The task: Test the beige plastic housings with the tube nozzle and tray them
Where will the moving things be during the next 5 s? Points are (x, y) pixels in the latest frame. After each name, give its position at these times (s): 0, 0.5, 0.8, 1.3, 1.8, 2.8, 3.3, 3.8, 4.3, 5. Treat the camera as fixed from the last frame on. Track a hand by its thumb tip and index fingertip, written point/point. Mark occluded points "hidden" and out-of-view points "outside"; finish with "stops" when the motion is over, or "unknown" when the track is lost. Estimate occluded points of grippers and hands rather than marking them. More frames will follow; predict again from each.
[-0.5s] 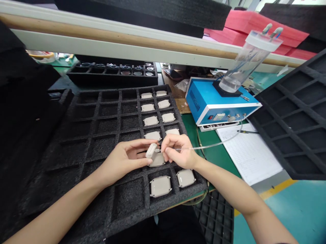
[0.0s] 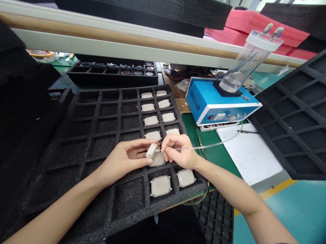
beige plastic housing: (151, 150) (152, 151) (152, 151) (151, 151) (130, 209) (132, 200) stops
beige plastic housing: hidden hidden hidden hidden hidden hidden hidden hidden (144, 145) (145, 157)
left hand: (156, 160)/(160, 142) (156, 160)/(160, 140) (155, 160)/(159, 141) (155, 158)/(158, 141) (135, 202)/(138, 201) unknown

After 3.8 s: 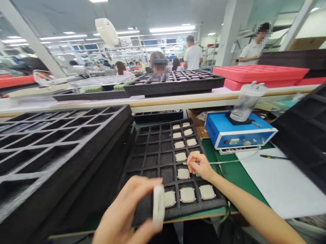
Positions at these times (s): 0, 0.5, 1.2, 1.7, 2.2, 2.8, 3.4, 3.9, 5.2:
clear tube with nozzle: (216, 163) (214, 166) (212, 166) (214, 165) (212, 165) (210, 165) (208, 165) (208, 165) (214, 164)
beige plastic housing: (158, 206) (176, 160) (176, 169) (177, 167) (181, 167) stops
left hand: (153, 203)/(157, 180) (177, 162)/(179, 154) (178, 166)/(179, 164) (181, 171)/(182, 165) (182, 174)/(182, 162) (183, 174)/(184, 161) (183, 175)/(185, 161) (183, 175)/(185, 162) (184, 172)/(185, 162)

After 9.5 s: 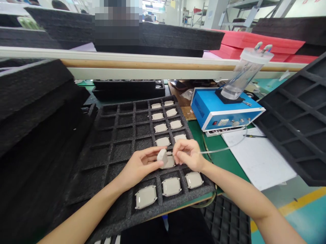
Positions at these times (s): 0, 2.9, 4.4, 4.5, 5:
clear tube with nozzle: (206, 152) (207, 154) (199, 151) (199, 152) (207, 150)
beige plastic housing: (162, 157) (115, 216) hidden hidden hidden

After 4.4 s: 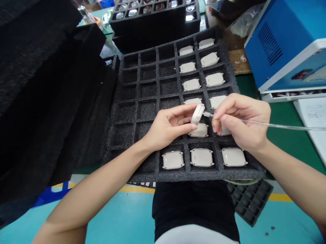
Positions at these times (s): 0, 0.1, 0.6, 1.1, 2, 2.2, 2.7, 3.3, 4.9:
clear tube with nozzle: (273, 125) (272, 126) (285, 124) (289, 124) (289, 125) (288, 125) (291, 124) (290, 126) (275, 128)
beige plastic housing: (198, 114) (197, 114) (196, 114) (197, 114) (196, 114) (196, 113) (197, 114) (195, 114) (167, 109)
left hand: (199, 130)/(202, 105) (200, 130)/(202, 106) (200, 127)/(200, 105) (200, 126)/(201, 105) (201, 126)/(199, 105) (201, 126)/(200, 105) (199, 127)/(200, 105) (198, 123)/(198, 102) unknown

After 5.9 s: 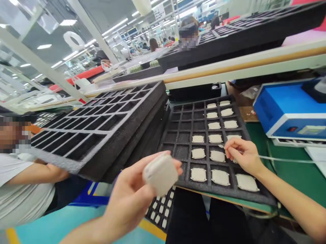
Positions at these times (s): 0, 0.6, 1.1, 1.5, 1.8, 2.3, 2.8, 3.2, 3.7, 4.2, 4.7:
clear tube with nozzle: (266, 158) (267, 156) (259, 154) (258, 153) (259, 153) (256, 152) (249, 149) stops
beige plastic housing: (161, 174) (207, 142) (206, 147) (210, 148) (208, 146) (211, 144) (213, 146) stops
left hand: (167, 184)/(176, 155) (210, 141)/(211, 137) (212, 154)/(216, 148) (214, 155)/(214, 144) (208, 152)/(212, 143) (215, 153)/(215, 141) (217, 155)/(218, 143) stops
right hand: (227, 149)/(227, 151) (232, 145)/(231, 148) (228, 146)/(227, 149) (227, 146)/(227, 149) (227, 145)/(226, 148) (225, 145)/(226, 149) (221, 145)/(224, 148) stops

